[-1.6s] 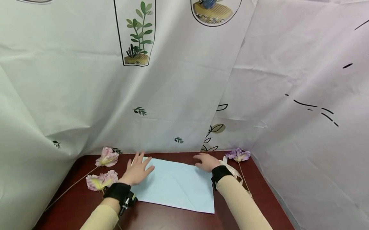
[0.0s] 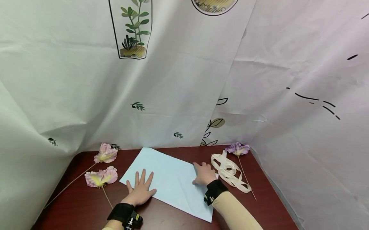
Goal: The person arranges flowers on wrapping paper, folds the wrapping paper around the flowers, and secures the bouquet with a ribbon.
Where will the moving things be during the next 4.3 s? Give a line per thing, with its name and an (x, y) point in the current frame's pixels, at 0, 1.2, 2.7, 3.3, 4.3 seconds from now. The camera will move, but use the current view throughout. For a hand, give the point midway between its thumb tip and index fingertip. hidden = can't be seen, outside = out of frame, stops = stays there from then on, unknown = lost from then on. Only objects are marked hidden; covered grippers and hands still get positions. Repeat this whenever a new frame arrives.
pink and blue wrapping paper: (170, 181) (172, 184) (175, 186) (176, 186) (175, 183)
left hand: (154, 183) (160, 180) (173, 165) (163, 169) (161, 166)
right hand: (193, 175) (189, 176) (178, 167) (189, 155) (186, 182)

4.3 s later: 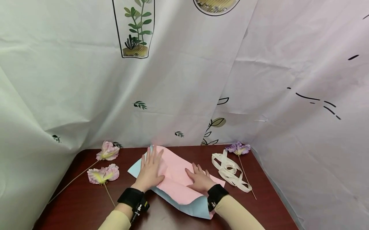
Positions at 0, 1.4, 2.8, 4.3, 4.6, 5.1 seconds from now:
pink and blue wrapping paper: (176, 181) (177, 184) (176, 185) (170, 185) (165, 184) (172, 183)
left hand: (162, 165) (169, 185) (166, 185) (161, 187) stops
right hand: (186, 180) (191, 171) (200, 172) (193, 167) (180, 178) (188, 177)

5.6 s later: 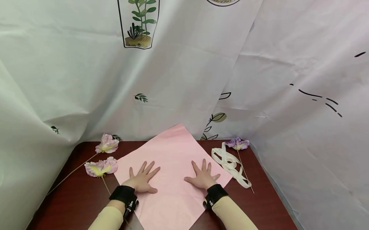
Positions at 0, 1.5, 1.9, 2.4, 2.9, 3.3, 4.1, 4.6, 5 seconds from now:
purple flower with stem: (238, 148) (238, 148) (238, 148) (238, 148) (245, 140) (240, 132) (220, 132) (208, 133) (197, 136)
right hand: (189, 171) (197, 160) (243, 156) (245, 167) (249, 159) (237, 152) (219, 154) (208, 155) (196, 159)

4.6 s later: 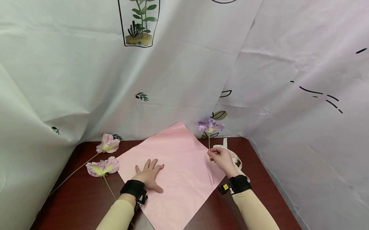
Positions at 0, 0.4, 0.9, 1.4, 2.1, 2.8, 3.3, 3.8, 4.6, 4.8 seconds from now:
purple flower with stem: (209, 131) (199, 135) (186, 138) (180, 138) (176, 142) stops
right hand: (210, 153) (198, 157) (187, 161) (178, 157) (174, 160) (173, 163) (174, 162) (185, 161) (194, 170) (194, 170)

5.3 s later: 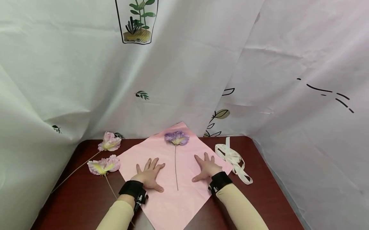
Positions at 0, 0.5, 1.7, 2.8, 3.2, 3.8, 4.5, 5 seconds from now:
pink and yellow flower with stem: (104, 171) (104, 171) (104, 171) (109, 168) (109, 167) (107, 162) (122, 153) (147, 144)
left hand: (163, 180) (164, 179) (96, 190) (113, 198) (111, 198) (110, 192) (120, 183) (143, 173)

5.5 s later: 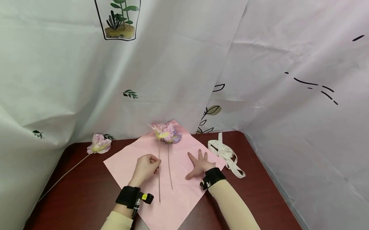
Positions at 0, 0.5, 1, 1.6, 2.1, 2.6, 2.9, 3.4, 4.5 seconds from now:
pink and yellow flower with stem: (161, 136) (168, 136) (170, 139) stops
left hand: (159, 164) (168, 159) (169, 160) (170, 161) (169, 160) (168, 160) (167, 159) (133, 156) (74, 167)

